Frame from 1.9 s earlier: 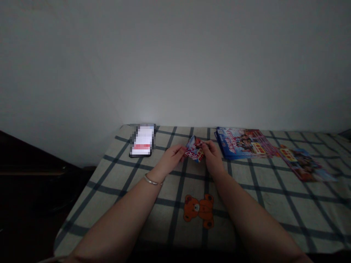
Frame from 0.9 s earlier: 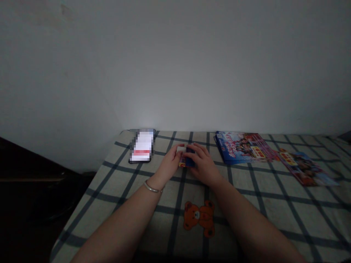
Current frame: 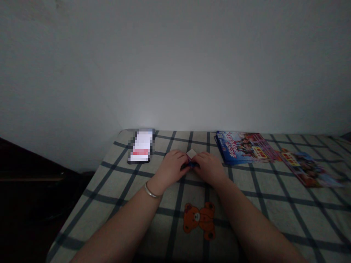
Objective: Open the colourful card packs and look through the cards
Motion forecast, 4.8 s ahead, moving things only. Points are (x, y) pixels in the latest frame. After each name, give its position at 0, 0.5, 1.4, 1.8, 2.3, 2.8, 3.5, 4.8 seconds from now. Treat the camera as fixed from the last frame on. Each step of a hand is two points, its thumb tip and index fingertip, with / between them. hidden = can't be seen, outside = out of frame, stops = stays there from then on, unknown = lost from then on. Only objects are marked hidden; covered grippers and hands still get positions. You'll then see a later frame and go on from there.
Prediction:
left hand: (190, 169)/(188, 165) (190, 167)/(190, 166) (187, 164)/(189, 163) (185, 159)/(187, 158) (185, 159)/(188, 159) (184, 158)/(189, 154) (186, 159)/(191, 154) (187, 158)/(192, 153)
right hand: (195, 166)/(193, 164) (192, 167)/(191, 166) (193, 163)/(191, 162) (194, 157)/(193, 158) (195, 157)/(193, 156) (195, 155)/(193, 156) (196, 155)/(196, 157) (195, 155)/(198, 155)

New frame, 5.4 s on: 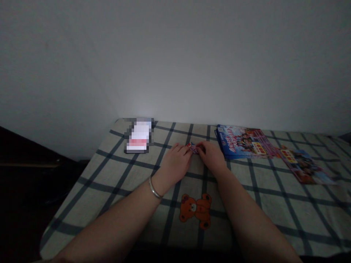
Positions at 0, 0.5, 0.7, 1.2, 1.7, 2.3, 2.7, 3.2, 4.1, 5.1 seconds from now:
left hand: (189, 159)/(194, 153) (190, 160)/(193, 153) (190, 161)/(193, 153) (190, 161)/(193, 152) (191, 162)/(194, 151) (193, 163)/(193, 149) (190, 160)/(190, 148) (189, 160)/(187, 149) (185, 152)/(185, 148) (188, 151)/(189, 144)
right hand: (198, 148)/(196, 148) (201, 149)/(198, 145) (203, 150)/(198, 145) (203, 151)/(198, 142) (200, 148)/(198, 139) (199, 148)/(195, 138) (199, 147)/(195, 138) (194, 151)/(190, 142) (191, 154)/(188, 147) (191, 154)/(187, 143)

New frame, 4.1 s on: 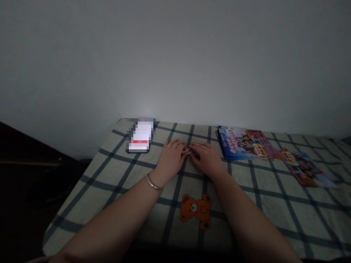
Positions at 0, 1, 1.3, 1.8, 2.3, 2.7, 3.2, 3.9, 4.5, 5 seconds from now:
left hand: (186, 153)/(186, 148) (189, 151)/(190, 144) (187, 151)/(190, 144) (186, 151)/(192, 142) (185, 152)/(193, 146) (190, 157)/(194, 155) (192, 160)/(194, 159) (192, 159)/(192, 151) (191, 157)/(188, 154) (187, 156)/(187, 155)
right hand: (192, 155)/(189, 148) (192, 154)/(188, 144) (192, 154)/(188, 143) (197, 150)/(189, 142) (198, 148)/(191, 144) (201, 148)/(193, 145) (200, 149)/(192, 148) (194, 150)/(194, 154) (195, 148)/(195, 152) (190, 153)/(192, 154)

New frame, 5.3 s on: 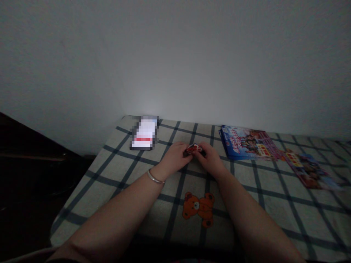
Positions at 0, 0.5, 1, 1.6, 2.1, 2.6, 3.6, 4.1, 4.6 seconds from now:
left hand: (192, 155)/(190, 154) (193, 154)/(191, 154) (193, 155)/(190, 155) (195, 153)/(190, 155) (191, 145)/(194, 152) (191, 147)/(193, 150) (192, 149)/(194, 144) (193, 150)/(194, 150) (188, 146)/(190, 146)

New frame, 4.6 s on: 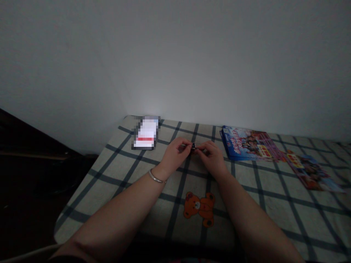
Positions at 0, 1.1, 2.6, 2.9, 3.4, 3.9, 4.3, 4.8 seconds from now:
left hand: (190, 146)/(192, 147) (183, 144)/(190, 144) (184, 150)/(191, 150) (185, 149)/(191, 150) (186, 150)/(192, 151) (193, 149)/(195, 145) (197, 153)/(201, 147) (197, 153)/(203, 146)
right hand: (197, 150)/(196, 151) (208, 149)/(202, 147) (198, 153)/(195, 151) (197, 154)/(194, 153) (199, 154)/(197, 153) (197, 153)/(196, 154) (197, 153)/(195, 153) (199, 152)/(198, 151)

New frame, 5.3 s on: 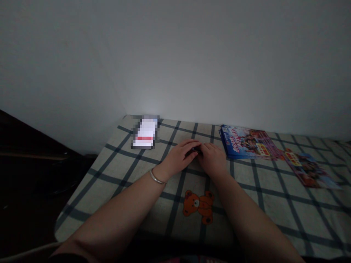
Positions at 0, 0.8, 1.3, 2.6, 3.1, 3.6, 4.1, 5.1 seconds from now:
left hand: (197, 153)/(202, 144) (195, 151)/(200, 144) (189, 143)/(190, 141) (193, 146)/(190, 139) (191, 146)/(189, 140) (191, 148)/(188, 139) (191, 146)/(187, 136) (190, 150)/(192, 150)
right hand: (199, 152)/(199, 150) (196, 152)/(194, 150) (191, 154)/(194, 147) (197, 147)/(203, 148) (196, 148)/(199, 144) (195, 150)/(194, 147) (196, 149)/(194, 149) (194, 152)/(193, 150)

